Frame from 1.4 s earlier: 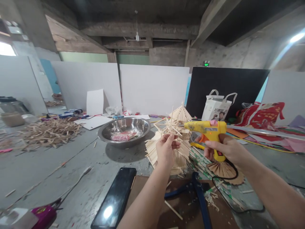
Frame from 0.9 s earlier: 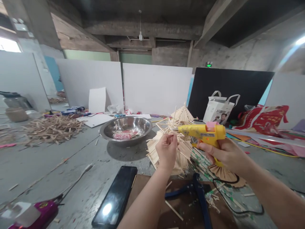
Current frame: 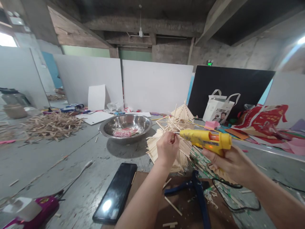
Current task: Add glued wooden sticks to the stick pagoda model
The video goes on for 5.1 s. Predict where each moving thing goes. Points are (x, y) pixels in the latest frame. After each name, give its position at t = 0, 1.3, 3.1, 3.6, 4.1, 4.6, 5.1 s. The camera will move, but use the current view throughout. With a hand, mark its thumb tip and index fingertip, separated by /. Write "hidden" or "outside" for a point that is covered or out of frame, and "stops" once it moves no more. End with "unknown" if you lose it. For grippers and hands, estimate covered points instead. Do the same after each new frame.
yellow hot glue gun: (209, 139) (222, 141) hidden (225, 157) stops
left hand: (175, 136)/(176, 140) (177, 131)/(176, 133) stops
right hand: (205, 154)/(198, 147) (215, 151)/(213, 153) unknown

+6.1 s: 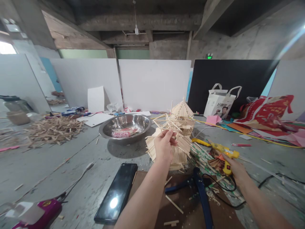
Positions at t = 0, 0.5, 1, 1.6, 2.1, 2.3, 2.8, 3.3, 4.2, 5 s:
yellow hot glue gun: (225, 153) (226, 153) (227, 148) (188, 137) (184, 135) (185, 134) (186, 134) (207, 136) (208, 139) (208, 139)
right hand: (219, 155)/(220, 157) (219, 155)/(220, 157) (221, 150)/(219, 153) (186, 147)/(181, 142) (182, 144)/(177, 137) (183, 144)/(177, 136) (185, 145)/(183, 143) (202, 144)/(203, 149) (204, 147)/(205, 151) (203, 148)/(207, 155)

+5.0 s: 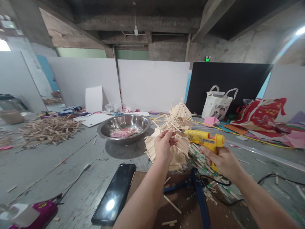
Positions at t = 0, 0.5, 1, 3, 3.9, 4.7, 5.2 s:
yellow hot glue gun: (206, 139) (206, 140) hidden hidden (225, 162) stops

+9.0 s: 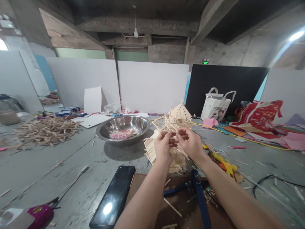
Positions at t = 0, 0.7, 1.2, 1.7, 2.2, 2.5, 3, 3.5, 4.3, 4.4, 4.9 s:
wooden stick pagoda with unfinished roof: (173, 153) (173, 153) (170, 147) (172, 152) (175, 155) stops
thin wooden stick: (173, 207) (173, 207) (173, 207) (173, 207) (173, 207) (173, 207) (173, 207) (173, 207) (175, 206) (175, 206) (180, 205)
left hand: (172, 131)/(170, 134) (170, 136)/(175, 137) (185, 154)/(183, 162) (174, 174)/(171, 171) (167, 170)/(162, 167) (159, 160)/(156, 157) (150, 152)/(151, 152) (147, 159)/(145, 156) (160, 193)/(160, 194) (160, 196)/(161, 195) (155, 199)/(159, 197)
right hand: (178, 136)/(177, 132) (190, 138)/(190, 133) (191, 144)/(192, 144) unknown

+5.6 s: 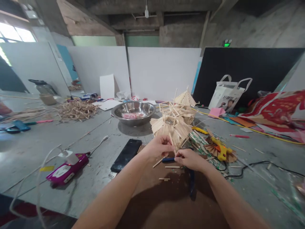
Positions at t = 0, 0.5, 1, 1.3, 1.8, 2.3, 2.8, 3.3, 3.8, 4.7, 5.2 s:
thin wooden stick: (172, 143) (168, 120) (168, 116) (168, 116) (168, 116) (168, 116) (168, 116) (169, 115) (168, 115) (168, 114) (188, 121)
left hand: (177, 149)/(173, 148) (169, 115)/(168, 120) (169, 113)/(169, 117) (169, 113)/(169, 117) (169, 113)/(169, 116) (169, 112)/(169, 117) (169, 112)/(169, 117) (169, 112)/(169, 116) (169, 112)/(169, 115) (168, 112)/(169, 115) (186, 122)/(187, 125)
right hand: (176, 159)/(176, 161) (173, 161)/(173, 162) (172, 163)/(171, 163) (171, 163)/(171, 164) (171, 164)/(171, 164) (171, 165)/(170, 165) (171, 165)/(170, 165) (171, 165)/(170, 165) (171, 165)/(170, 165) (218, 137)/(218, 140) (216, 149)/(220, 148)

